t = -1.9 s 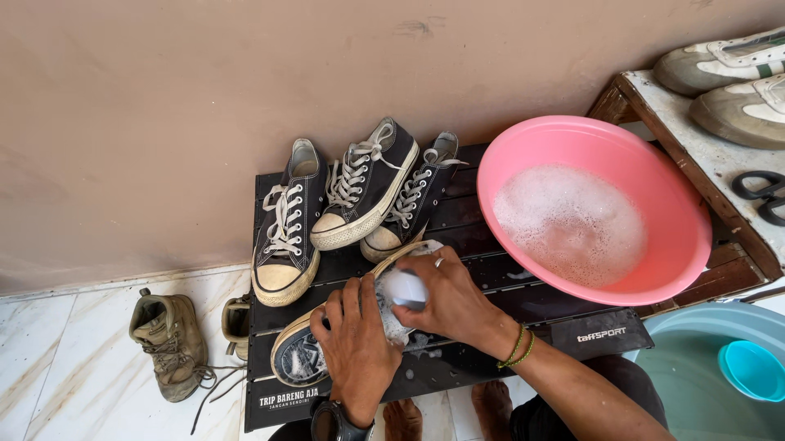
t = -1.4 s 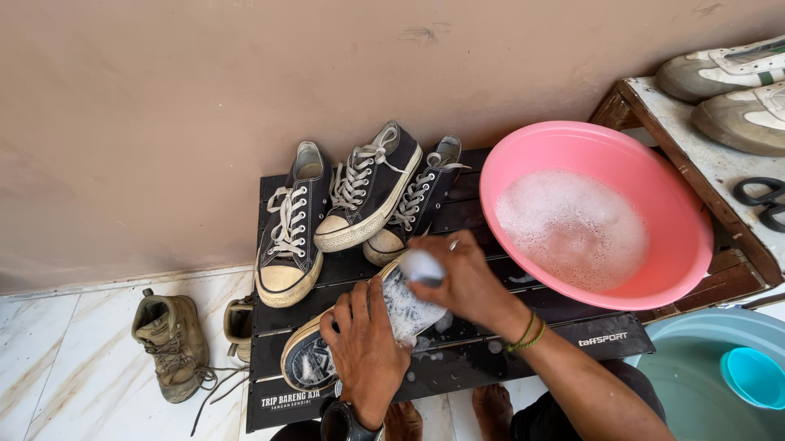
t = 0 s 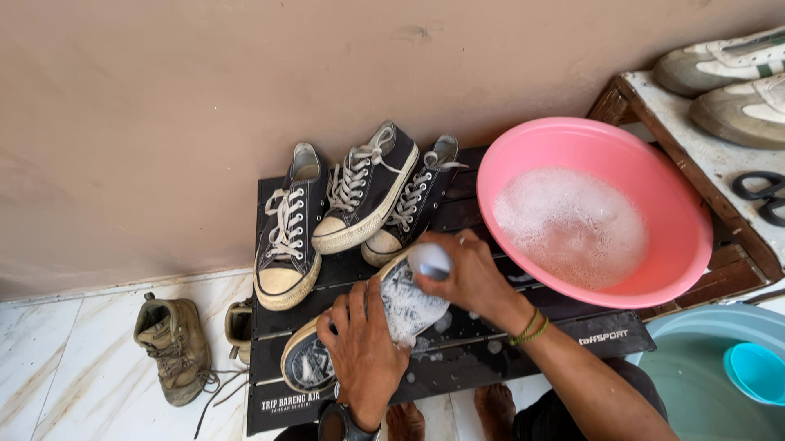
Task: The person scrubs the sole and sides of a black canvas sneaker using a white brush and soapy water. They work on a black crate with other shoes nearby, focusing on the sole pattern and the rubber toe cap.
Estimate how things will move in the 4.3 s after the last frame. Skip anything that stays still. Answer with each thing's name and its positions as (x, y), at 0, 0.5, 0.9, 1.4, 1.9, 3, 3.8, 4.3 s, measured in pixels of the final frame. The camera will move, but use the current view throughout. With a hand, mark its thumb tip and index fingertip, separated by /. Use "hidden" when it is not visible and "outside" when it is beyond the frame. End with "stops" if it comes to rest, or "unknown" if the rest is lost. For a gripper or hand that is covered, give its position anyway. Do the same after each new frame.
black canvas sneaker without laces: (367, 318) (368, 312) (373, 308) (375, 302) (374, 304) (395, 309) (399, 300) (411, 297)
white scrub brush: (429, 262) (442, 264) (454, 267) (452, 289) (461, 295) (432, 315) (420, 312) (446, 286)
left hand: (409, 349)/(375, 283) (401, 341)/(382, 282) (391, 340)/(387, 288) (385, 340)/(357, 277) (372, 340)/(380, 299) (377, 347)/(376, 304) (378, 328)/(372, 303) (389, 329)/(381, 306)
right hand: (419, 280)/(420, 237) (420, 278)/(436, 236) (431, 273)/(452, 238) (437, 268)/(453, 242) (452, 309)/(440, 273) (424, 337)/(427, 288) (415, 334)/(421, 289) (427, 300)/(449, 257)

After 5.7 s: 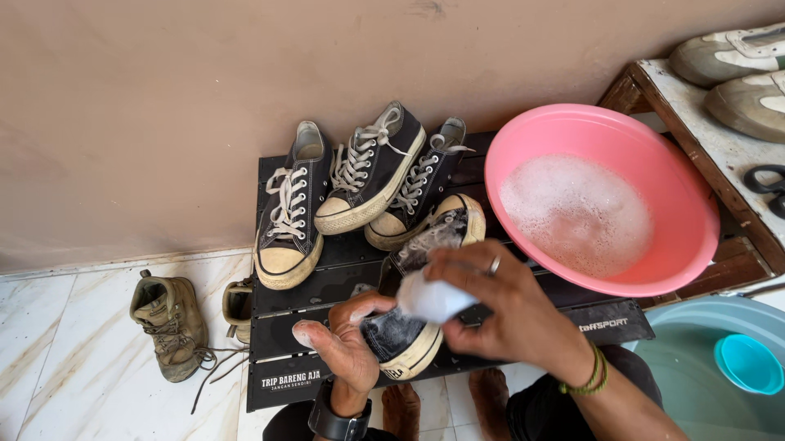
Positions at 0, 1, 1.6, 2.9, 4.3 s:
black canvas sneaker without laces: (423, 282) (421, 268) (416, 224) (415, 216) (410, 224)
white scrub brush: (433, 296) (493, 266) (468, 231) (447, 259) (438, 316)
left hand: (302, 333)/(395, 309) (393, 364)/(395, 338) (422, 308)/(422, 296) (424, 330)/(425, 288) (413, 333)/(380, 263)
right hand: (441, 317)/(427, 272) (468, 283)/(512, 241) (445, 248)/(474, 210) (433, 285)/(443, 244) (443, 344)/(419, 291)

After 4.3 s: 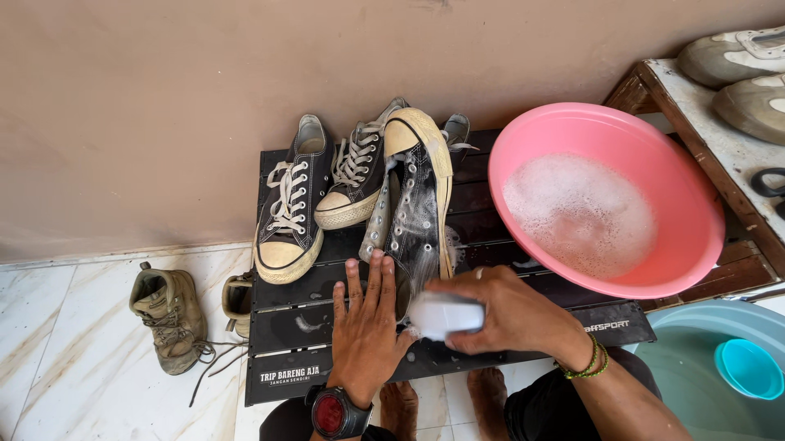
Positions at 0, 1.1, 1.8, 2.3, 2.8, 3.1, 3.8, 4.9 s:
white scrub brush: (444, 314) (438, 305) (439, 300) (443, 279) (439, 292) (437, 316) (430, 351) (419, 242)
left hand: (417, 330)/(387, 259) (405, 336)/(398, 275) (407, 334)/(396, 274) (403, 332)/(393, 275) (406, 334)/(394, 270) (404, 335)/(392, 276) (404, 328)/(393, 275) (400, 332)/(400, 269)
right hand: (448, 342)/(426, 288) (442, 333)/(427, 275) (446, 325)/(420, 274) (445, 307)/(434, 246) (440, 318)/(431, 259) (443, 341)/(423, 287) (453, 370)/(416, 323) (418, 271)/(419, 209)

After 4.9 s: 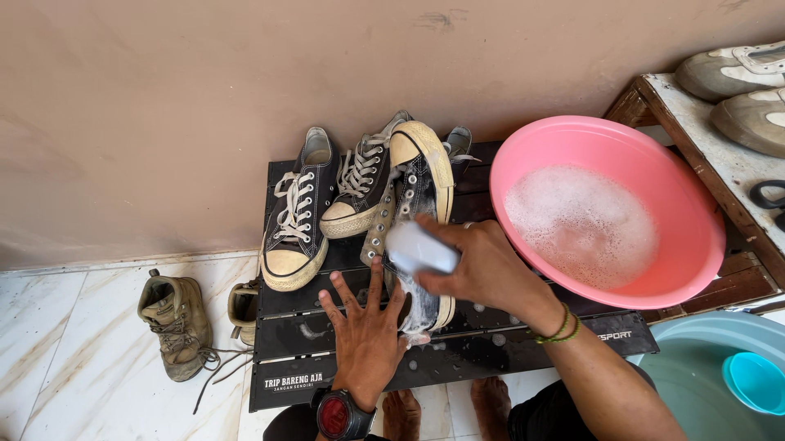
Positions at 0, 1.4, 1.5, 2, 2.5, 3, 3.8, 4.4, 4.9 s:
black canvas sneaker without laces: (420, 223) (436, 243) (434, 265) (370, 322) (369, 300) (364, 301) stops
white scrub brush: (421, 250) (498, 283) (513, 285) (457, 242) (480, 245) (477, 265) (450, 303) (434, 312) (460, 291)
left hand: (403, 339)/(402, 276) (469, 362)/(480, 313) (519, 387)/(504, 326) (500, 307)/(447, 293) (407, 325)/(424, 279) (403, 317)/(422, 280) (401, 318)/(416, 277) (402, 316)/(409, 274) (406, 318)/(416, 283)
right hand: (420, 278)/(421, 218) (491, 319)/(503, 251) (511, 324)/(521, 250) (464, 243)/(473, 226) (478, 251)/(488, 253) (461, 271)/(484, 275) (442, 334)/(442, 275) (428, 338)/(439, 280) (444, 316)/(465, 267)

